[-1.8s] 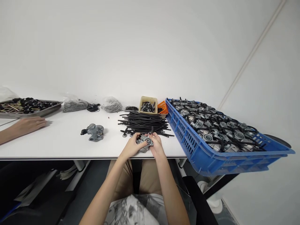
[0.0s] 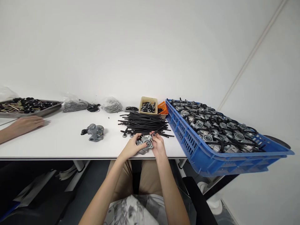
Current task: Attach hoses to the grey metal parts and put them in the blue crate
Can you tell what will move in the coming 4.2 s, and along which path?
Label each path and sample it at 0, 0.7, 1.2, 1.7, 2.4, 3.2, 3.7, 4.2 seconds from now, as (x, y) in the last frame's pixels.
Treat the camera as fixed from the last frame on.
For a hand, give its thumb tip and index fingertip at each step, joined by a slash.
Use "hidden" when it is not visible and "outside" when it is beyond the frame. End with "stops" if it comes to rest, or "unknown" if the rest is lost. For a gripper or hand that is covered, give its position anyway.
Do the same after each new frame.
grey metal carburetor: (144, 144) (145, 142) (135, 135) stops
black rubber hose: hidden hidden (158, 132) (169, 126) (159, 135) (159, 135) stops
left hand: (147, 143)/(144, 136) (143, 137)/(142, 128) (131, 129)/(133, 129) (131, 130)/(132, 129) (134, 130)/(132, 129) stops
right hand: (151, 134)/(153, 132) (149, 132)/(148, 129) (157, 133)/(155, 131) (157, 129)/(157, 127) (141, 135)/(142, 137) stops

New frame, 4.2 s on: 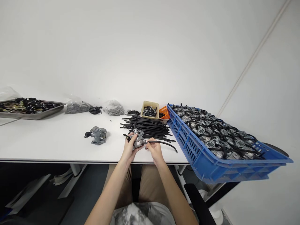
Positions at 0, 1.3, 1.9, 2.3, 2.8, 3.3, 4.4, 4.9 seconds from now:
grey metal carburetor: (138, 139) (140, 141) (141, 142) (141, 142) (140, 142) (141, 143) (140, 146) (139, 143)
black rubber hose: (163, 142) (148, 137) (152, 133) (149, 132) (148, 140) (148, 141) (133, 136) (124, 135)
left hand: (137, 134)/(134, 133) (135, 135)/(139, 133) (137, 136)/(141, 136) (137, 136)/(140, 135) (137, 137)/(141, 134) (136, 136)/(140, 135) stops
right hand: (145, 142)/(146, 143) (146, 141)/(147, 135) (147, 141)/(147, 137) (147, 141)/(151, 132) (146, 142)/(146, 133) (147, 144)/(145, 135) (146, 150)/(144, 136) (146, 145)/(145, 135)

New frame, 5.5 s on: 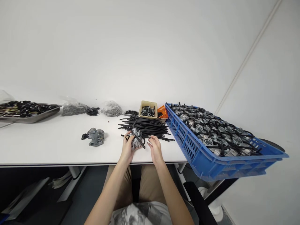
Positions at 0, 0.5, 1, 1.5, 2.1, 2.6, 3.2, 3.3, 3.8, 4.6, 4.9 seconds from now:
grey metal carburetor: (136, 139) (135, 139) (137, 139) (138, 140) (137, 140) (138, 140) (138, 140) (138, 140) (138, 141) (141, 147) (141, 147)
black rubber hose: (137, 137) (138, 139) (139, 138) (140, 139) (139, 139) (140, 139) (140, 139) (140, 139) (139, 140) (137, 150) (137, 150)
left hand: (135, 135)/(132, 131) (135, 136)/(131, 131) (138, 137)/(132, 132) (139, 137)/(135, 133) (138, 137)/(134, 133) (138, 137)/(134, 133) (139, 137)/(135, 133) (139, 137)/(135, 133) (136, 136)/(134, 131) (137, 135)/(143, 137) (138, 135)/(144, 137)
right hand: (149, 139)/(149, 137) (142, 145)/(141, 145) (144, 144)/(144, 141) (145, 143)/(146, 142) (144, 144)/(146, 143) (144, 145)/(146, 143) (145, 145)/(146, 143) (145, 146)/(146, 143) (144, 145)/(146, 134) (145, 146)/(144, 134) (147, 144)/(145, 135)

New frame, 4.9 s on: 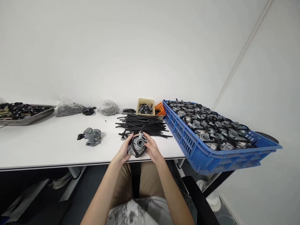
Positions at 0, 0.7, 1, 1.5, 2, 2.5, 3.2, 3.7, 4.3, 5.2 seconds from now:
grey metal carburetor: (138, 145) (138, 145) (138, 144) (135, 139) (223, 135) (252, 133) (249, 133) hidden hidden hidden
black rubber hose: (134, 148) (134, 149) (133, 149) (139, 141) (242, 125) (253, 131) hidden hidden hidden hidden
grey metal carburetor: (91, 136) (91, 136) (91, 136) (91, 136) (91, 136) (91, 136) (91, 136) (91, 136) (91, 138) (138, 144)
small metal fitting with black hose stub: hidden hidden hidden hidden hidden hidden hidden (125, 136) (129, 136) (148, 135)
left hand: (135, 133)/(142, 135) (135, 133)/(143, 135) (135, 134)/(142, 135) (129, 132)/(130, 127) (133, 133)/(139, 129) (136, 134)/(141, 132) (138, 137)/(142, 135) (136, 142)/(139, 145) (95, 142)/(86, 148) (139, 137)/(134, 143)
right hand: (144, 141)/(142, 133) (141, 132)/(138, 131) (144, 132)/(141, 129) (136, 144)/(141, 131) (216, 147)/(244, 136) (254, 138)/(249, 130) (268, 124)/(273, 117) (151, 140)/(146, 139) (131, 135)/(131, 135) (149, 133)/(150, 133)

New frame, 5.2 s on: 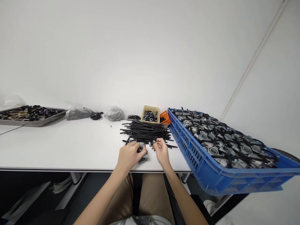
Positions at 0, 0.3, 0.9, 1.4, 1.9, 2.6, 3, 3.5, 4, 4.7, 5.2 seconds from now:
small metal fitting with black hose stub: (153, 144) (154, 140) (147, 142) stops
left hand: (143, 145)/(138, 152) (146, 147)/(142, 139) (148, 155)/(144, 139) stops
right hand: (154, 142)/(155, 142) (155, 139)/(154, 138) (148, 144)/(147, 140) (147, 144)/(148, 140) (147, 145)/(146, 141) (145, 145)/(147, 142) (147, 146)/(146, 142) (148, 147)/(149, 144) (148, 147)/(146, 142) stops

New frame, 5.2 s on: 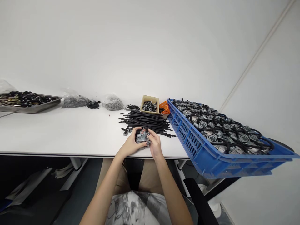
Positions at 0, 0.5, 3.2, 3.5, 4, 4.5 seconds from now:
small metal fitting with black hose stub: (147, 131) (147, 131) hidden (155, 147) (146, 129) (147, 131)
right hand: (147, 134)/(146, 129) (147, 134)/(146, 129) (161, 162)/(160, 163) (157, 148)/(152, 146) (144, 133)/(144, 130) (145, 133)/(147, 130)

